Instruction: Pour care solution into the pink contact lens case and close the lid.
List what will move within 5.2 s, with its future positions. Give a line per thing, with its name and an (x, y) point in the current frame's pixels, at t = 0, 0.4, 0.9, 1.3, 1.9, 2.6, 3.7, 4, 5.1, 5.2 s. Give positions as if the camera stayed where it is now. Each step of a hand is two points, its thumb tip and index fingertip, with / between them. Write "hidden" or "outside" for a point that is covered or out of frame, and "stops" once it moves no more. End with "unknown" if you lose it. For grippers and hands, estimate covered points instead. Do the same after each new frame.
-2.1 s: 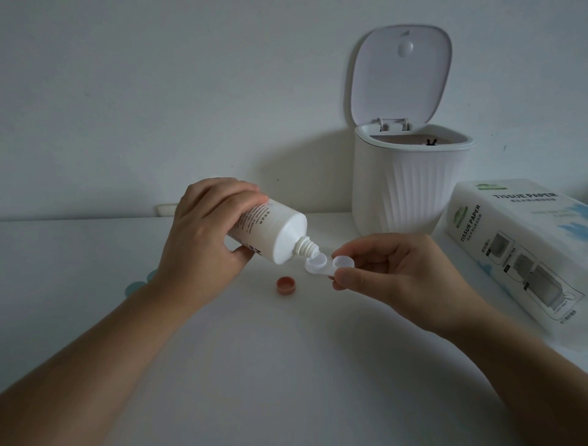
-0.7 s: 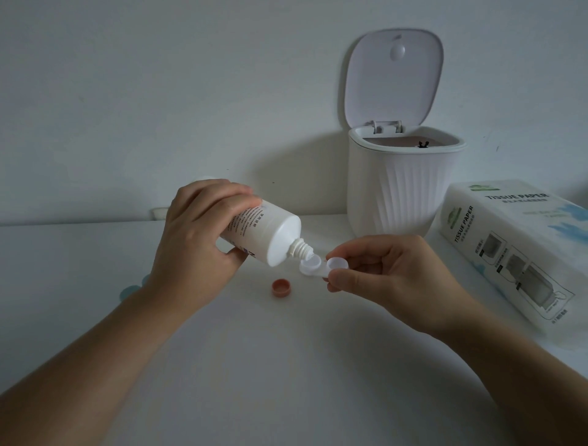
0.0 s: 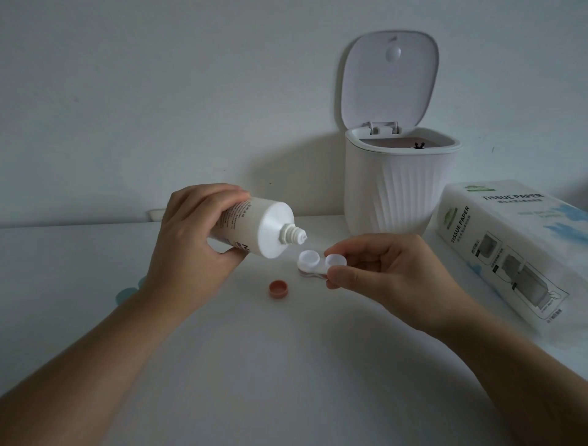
white contact lens solution bottle: (244, 222) (237, 215) (229, 220) (225, 224) (224, 224) (227, 224) (244, 233) (247, 237) (248, 231) (249, 231)
white base of pink lens case: (322, 264) (313, 280) (311, 314) (316, 317) (309, 317) (296, 318) (321, 275) stops
left hand: (245, 243)/(243, 198) (250, 246)/(232, 196) (255, 233)/(229, 200) (242, 228)/(232, 214) (235, 241)/(233, 218) (246, 247)/(235, 212) (251, 263)/(245, 214) (244, 262)/(246, 214) (238, 243)/(247, 205) (238, 241)/(247, 204)
right hand: (330, 273)/(325, 264) (323, 290)/(314, 270) (321, 319)/(311, 299) (323, 319)/(308, 297) (326, 309)/(324, 306) (307, 337)/(301, 316) (330, 284)/(322, 272) (329, 283)/(325, 272) (325, 281)/(318, 269) (324, 280)/(316, 268)

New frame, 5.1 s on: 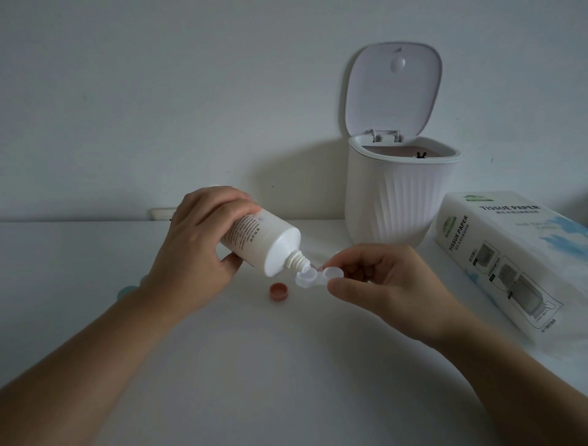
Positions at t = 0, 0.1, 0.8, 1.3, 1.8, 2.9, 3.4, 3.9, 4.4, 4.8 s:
white contact lens solution bottle: (252, 234) (252, 233) (252, 232) (253, 231) (252, 231) (229, 222) (223, 217) stops
white base of pink lens case: (320, 277) (319, 277) (320, 276) (320, 276) (320, 275) (318, 274) (318, 274) (315, 276) (308, 275) (303, 275)
left hand: (240, 244)/(251, 207) (240, 243)/(251, 206) (242, 243)/(250, 207) (240, 242)/(250, 206) (241, 242)/(250, 205) (246, 239)/(228, 209) (235, 219)/(191, 176) (305, 290)/(305, 257) (305, 284)/(307, 269) (300, 283)/(298, 273)
right hand: (327, 285)/(320, 273) (326, 284)/(318, 272) (325, 283)/(319, 274) (326, 283)/(321, 273) (326, 282)/(321, 272) (325, 281)/(318, 268) (325, 281)/(318, 268) (323, 282)/(314, 269) (332, 263)/(329, 251) (336, 284)/(353, 265)

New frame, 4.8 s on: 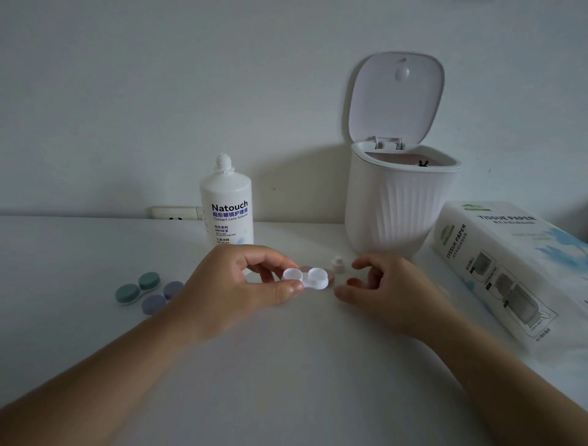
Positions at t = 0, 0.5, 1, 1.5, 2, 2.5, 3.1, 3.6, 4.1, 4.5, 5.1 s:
white base of pink lens case: (305, 278) (306, 282) (309, 286) stops
salmon pink lens case cap: hidden (360, 268) (336, 276) (324, 281) (325, 283) stops
left hand: (302, 286)/(300, 276) (302, 290)/(300, 278) (304, 295)/(306, 281) (307, 291)/(310, 276) (307, 290)/(309, 276) (309, 292)/(310, 277) (308, 296)/(310, 283) (307, 290)/(309, 275) (306, 289)/(307, 273) (306, 286)/(306, 273) (311, 301)/(304, 280)
right hand: (336, 287)/(352, 269) (339, 272)/(344, 270) (341, 273)/(351, 263) (324, 288)/(315, 270) (322, 301)/(316, 267) (318, 299)/(323, 281) (316, 301)/(327, 282) (316, 304)/(322, 270) (320, 296)/(313, 259) (321, 290)/(315, 269) (319, 301)/(316, 288)

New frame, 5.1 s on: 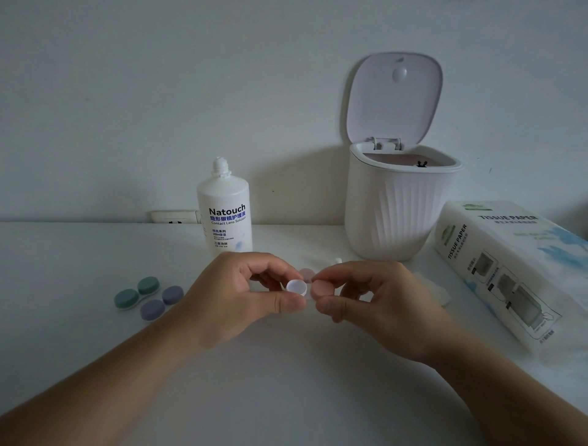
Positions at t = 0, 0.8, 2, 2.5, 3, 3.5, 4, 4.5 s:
salmon pink lens case cap: hidden (278, 296) (299, 287) stops
left hand: (310, 305)/(303, 284) (288, 307)/(296, 286) (310, 300)/(302, 283) (307, 295)/(308, 277) (304, 297)/(298, 277) (305, 294)/(295, 278) stops
right hand: (318, 305)/(314, 291) (325, 294)/(323, 290) (319, 303)/(315, 291) (322, 298)/(318, 289) stops

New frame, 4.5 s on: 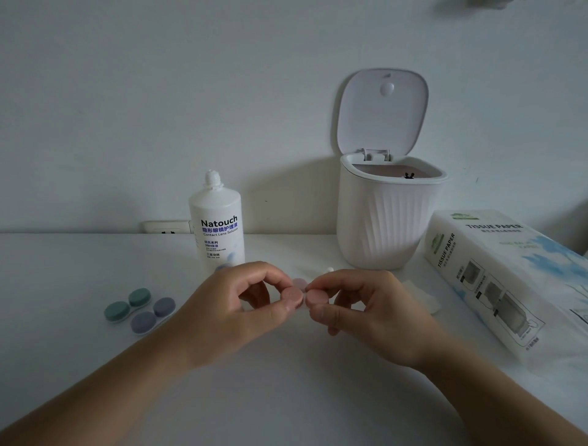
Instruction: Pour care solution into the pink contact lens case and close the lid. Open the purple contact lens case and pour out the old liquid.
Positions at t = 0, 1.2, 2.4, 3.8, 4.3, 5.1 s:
white base of pink lens case: (304, 299) (299, 310) stops
salmon pink lens case cap: (292, 296) (287, 307) (294, 306) stops
purple contact lens case: (153, 315) (153, 315) hidden (295, 327) (294, 338) (294, 352)
purple lens case cap: (164, 306) (164, 306) hidden (306, 322) (308, 333) (308, 348)
left hand: (297, 302)/(294, 291) (300, 323)/(293, 306) (195, 324)/(194, 311) (290, 338)/(290, 321) (295, 350)/(295, 328) (293, 367)/(294, 339)
right hand: (313, 309)/(308, 296) (311, 324)/(308, 308) (310, 307)/(317, 296) (305, 323)/(313, 306) (297, 347)/(311, 328) (304, 361)/(301, 339)

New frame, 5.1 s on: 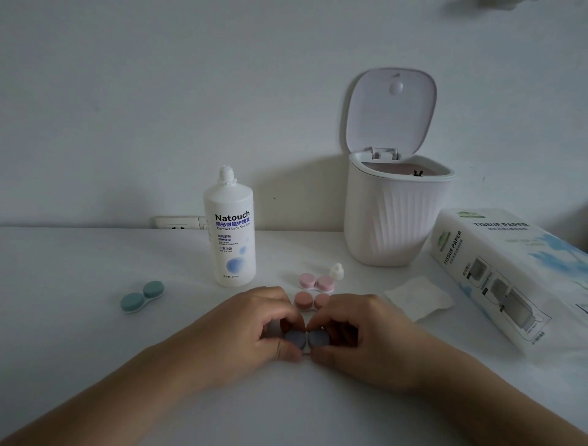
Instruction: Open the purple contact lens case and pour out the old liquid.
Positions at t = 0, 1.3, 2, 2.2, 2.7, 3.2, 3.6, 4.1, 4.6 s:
purple lens case cap: (319, 338) (321, 343) (321, 343) (321, 340) (345, 298) (349, 308) stops
right hand: (315, 352)/(311, 331) (315, 358)/(311, 335) (324, 353)/(313, 341) (324, 350)/(309, 335) (334, 306)/(344, 297) (343, 315)/(351, 305) (336, 317)/(341, 301) (321, 361)/(311, 332) (317, 360)/(317, 337)

